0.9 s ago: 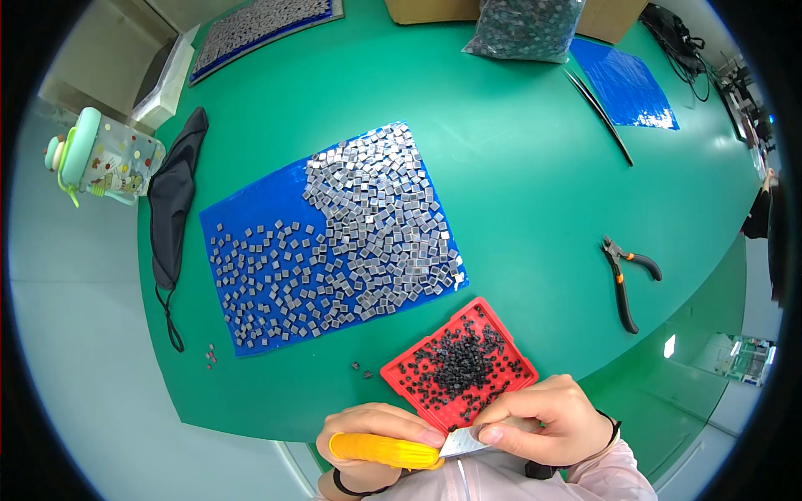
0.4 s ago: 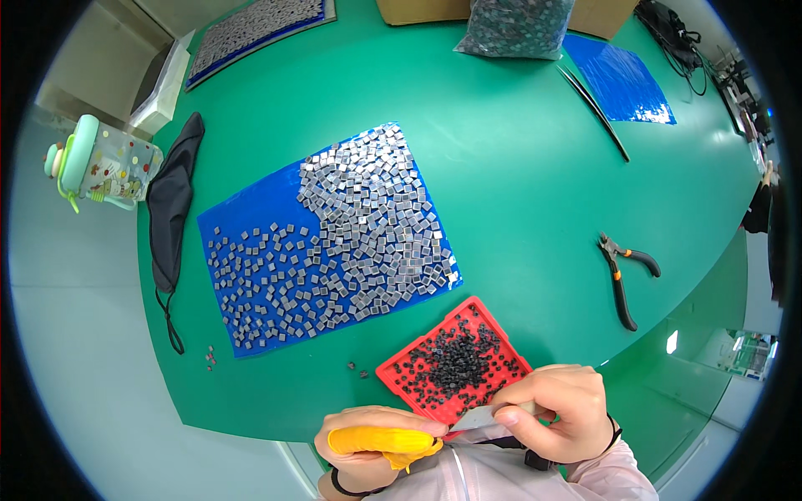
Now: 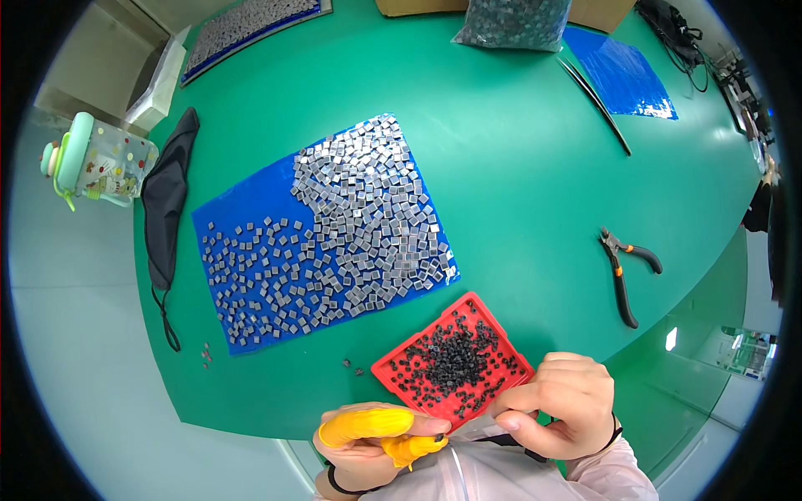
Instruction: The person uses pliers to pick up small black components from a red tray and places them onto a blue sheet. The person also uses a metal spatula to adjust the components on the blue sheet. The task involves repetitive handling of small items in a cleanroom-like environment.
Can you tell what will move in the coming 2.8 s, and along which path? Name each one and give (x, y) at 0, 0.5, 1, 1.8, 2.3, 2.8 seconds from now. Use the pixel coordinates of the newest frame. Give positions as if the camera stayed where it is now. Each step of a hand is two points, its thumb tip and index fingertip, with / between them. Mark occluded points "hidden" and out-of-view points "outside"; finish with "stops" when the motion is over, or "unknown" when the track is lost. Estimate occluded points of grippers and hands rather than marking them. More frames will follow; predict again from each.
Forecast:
flat metal blade spatula: (480, 428) (477, 429) (472, 428) (530, 360) (564, 288) (555, 294)
small dark square component: (439, 437) (440, 440) (440, 443) (417, 440) (315, 412) hidden
left hand: (431, 439)/(405, 408) (421, 434)/(426, 424) (424, 437)/(427, 428) (408, 432)/(398, 424) (317, 412)/(291, 400) (314, 328)/(313, 301)
right hand: (488, 413)/(498, 409) (482, 420)/(495, 406) (490, 423)/(490, 420) (538, 367)/(538, 351) (570, 315)/(577, 281) (575, 314)/(575, 286)

